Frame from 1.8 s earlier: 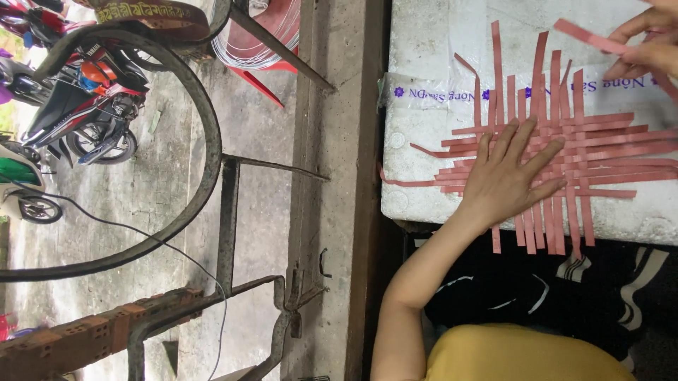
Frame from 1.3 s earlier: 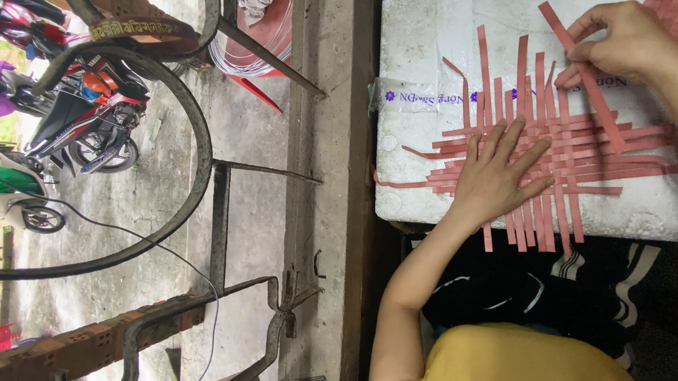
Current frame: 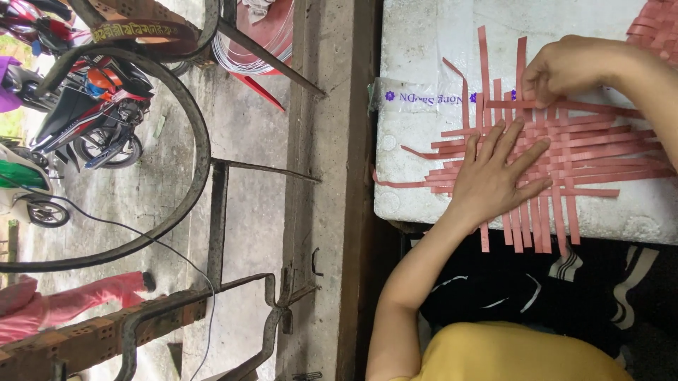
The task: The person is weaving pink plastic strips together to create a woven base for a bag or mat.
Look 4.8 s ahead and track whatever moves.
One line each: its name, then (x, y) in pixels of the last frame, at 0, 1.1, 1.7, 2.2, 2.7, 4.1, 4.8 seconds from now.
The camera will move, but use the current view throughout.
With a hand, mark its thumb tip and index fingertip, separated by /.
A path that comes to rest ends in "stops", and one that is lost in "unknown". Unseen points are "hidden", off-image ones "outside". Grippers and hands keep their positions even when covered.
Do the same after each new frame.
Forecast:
pink plastic strip: (561, 105) (558, 91) (579, 72) (572, 87) (571, 84) (542, 93) (544, 94)
right hand: (545, 103)/(532, 104) (551, 79)/(538, 88) (551, 60)/(547, 62) (541, 81)/(538, 76) (552, 52)/(555, 47) (517, 81)/(529, 80) (519, 80)/(527, 80)

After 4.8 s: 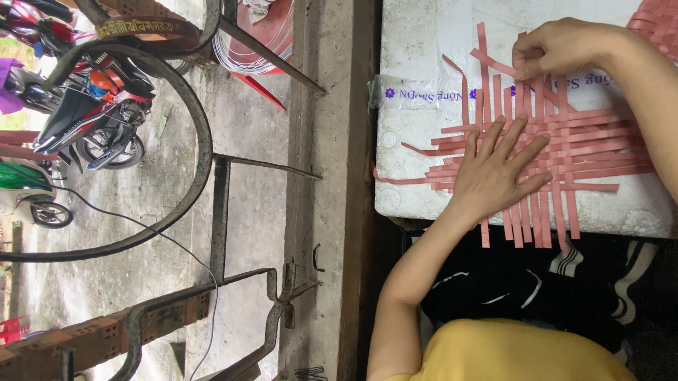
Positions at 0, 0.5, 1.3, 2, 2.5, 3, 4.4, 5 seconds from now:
pink plastic strip: (542, 91) (542, 92) (543, 94) (545, 95) (544, 92) (555, 82) (554, 86) (508, 95)
left hand: (547, 180)/(547, 134) (548, 183)/(548, 135) (548, 181)/(547, 134) (549, 181)/(548, 134) (550, 181)/(550, 133) (549, 180)/(550, 131) (553, 176)/(546, 129) (555, 176)/(528, 116)
right hand: (517, 77)/(526, 77) (520, 79)/(522, 79) (520, 86)/(520, 81) (517, 87)/(514, 84) (517, 85)/(515, 80) (528, 72)/(527, 70) (522, 78)/(519, 79) (513, 90)/(511, 92)

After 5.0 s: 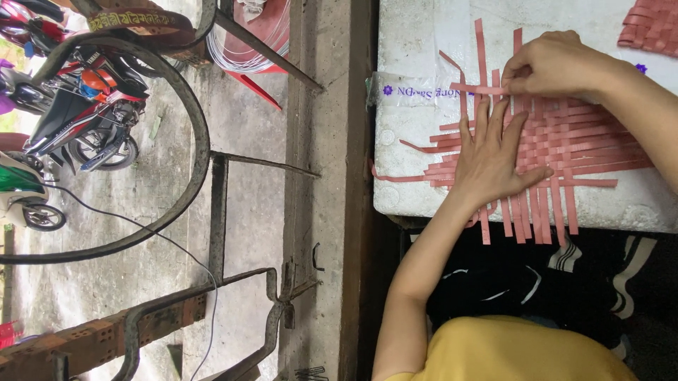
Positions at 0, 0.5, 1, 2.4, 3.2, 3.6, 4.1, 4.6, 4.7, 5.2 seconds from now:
pink plastic strip: (504, 91) (492, 98) (495, 86) (599, 76) (489, 91) (484, 89) (470, 92) (468, 68) stops
left hand: (552, 172)/(525, 111) (553, 171)/(525, 115) (550, 171)/(523, 112) (541, 172)/(506, 131) (544, 175)/(500, 124) stops
right hand: (509, 86)/(507, 88) (529, 93)/(530, 101) (504, 86)/(522, 88) (493, 98)/(491, 104) (494, 93)/(496, 93) (487, 89)/(488, 89) (473, 104)/(489, 96) (468, 83)/(487, 75) (473, 80)/(486, 72) (467, 78)/(473, 61)

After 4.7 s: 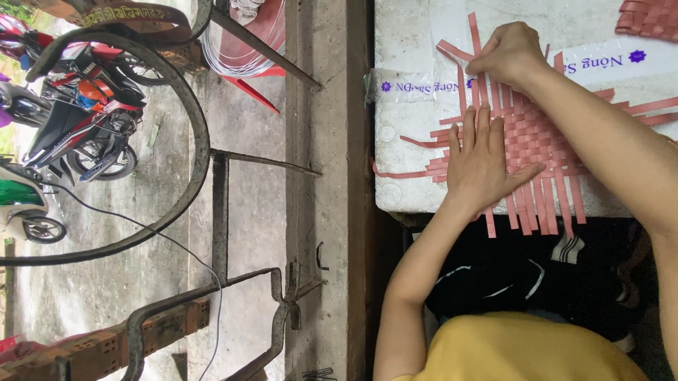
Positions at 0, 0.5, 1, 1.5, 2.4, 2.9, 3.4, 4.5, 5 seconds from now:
pink plastic strip: (466, 58) (465, 57) (497, 73) (504, 66) (497, 80) (473, 99) (507, 93) (473, 99) (477, 106)
left hand: (544, 166)/(498, 117) (543, 168)/(498, 117) (544, 167)/(498, 117) (542, 166)/(501, 119) (545, 168)/(503, 112) (543, 166)/(502, 112) (542, 166)/(496, 116) (546, 167)/(485, 120) (549, 164)/(474, 106)
right hand: (470, 74)/(482, 65) (464, 72)/(469, 55) (496, 75)/(488, 69) (504, 65)/(496, 62) (517, 84)/(508, 75) (484, 89)/(473, 87) (514, 28)/(537, 7) (471, 106)/(477, 97) (476, 112)/(482, 108)

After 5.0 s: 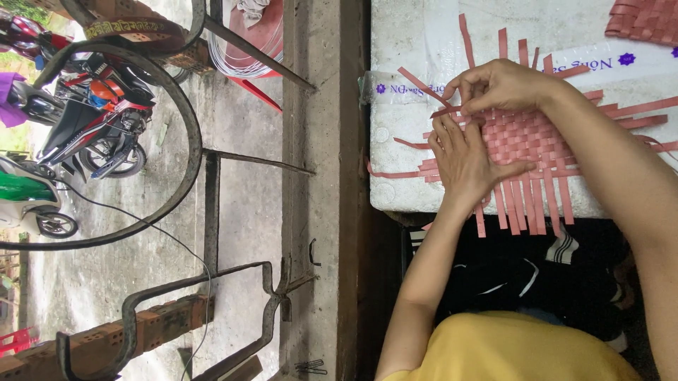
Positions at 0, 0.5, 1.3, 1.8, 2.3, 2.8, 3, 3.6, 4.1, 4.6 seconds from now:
pink plastic strip: (466, 108) (462, 111) (487, 103) (464, 100) (499, 91) (503, 94) (502, 99) (501, 102) (503, 104) (504, 107)
left hand: (534, 165)/(464, 108) (520, 147)/(478, 124) (499, 135)/(472, 112) (491, 133)/(472, 124) (481, 141)/(454, 103) (491, 130)/(461, 105) (485, 129)/(466, 100) (485, 123)/(480, 95) (483, 127)/(478, 95) (487, 123)/(483, 101)
right hand: (465, 114)/(471, 110) (464, 116)/(470, 112) (463, 102)/(457, 104) (460, 99)/(460, 99) (521, 83)/(514, 83) (517, 107)/(529, 89) (524, 103)/(529, 98) (521, 107)/(502, 99) stops

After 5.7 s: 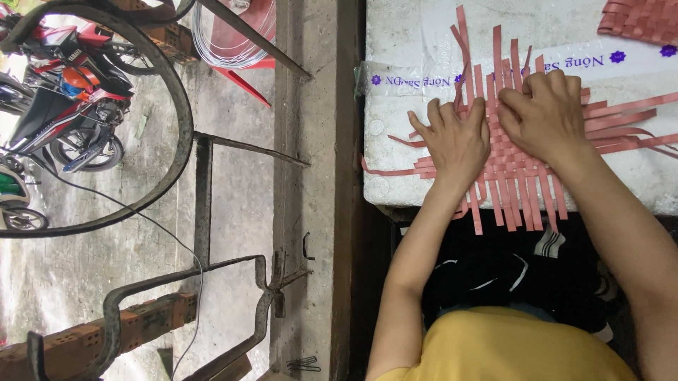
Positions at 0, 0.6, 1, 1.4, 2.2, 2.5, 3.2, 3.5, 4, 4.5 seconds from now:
left hand: (480, 117)/(476, 102) (448, 181)/(436, 156) (457, 180)/(450, 165) (458, 175)/(461, 165) (462, 181)/(466, 176) (467, 183)/(472, 178) (451, 109)/(442, 112) (447, 110)/(444, 113) (445, 116)/(446, 112) (446, 119)/(447, 111)
right hand: (502, 108)/(507, 97) (499, 128)/(463, 104) (484, 127)/(460, 108) (466, 131)/(462, 108) (450, 143)/(460, 111) (451, 142)/(460, 110) stops

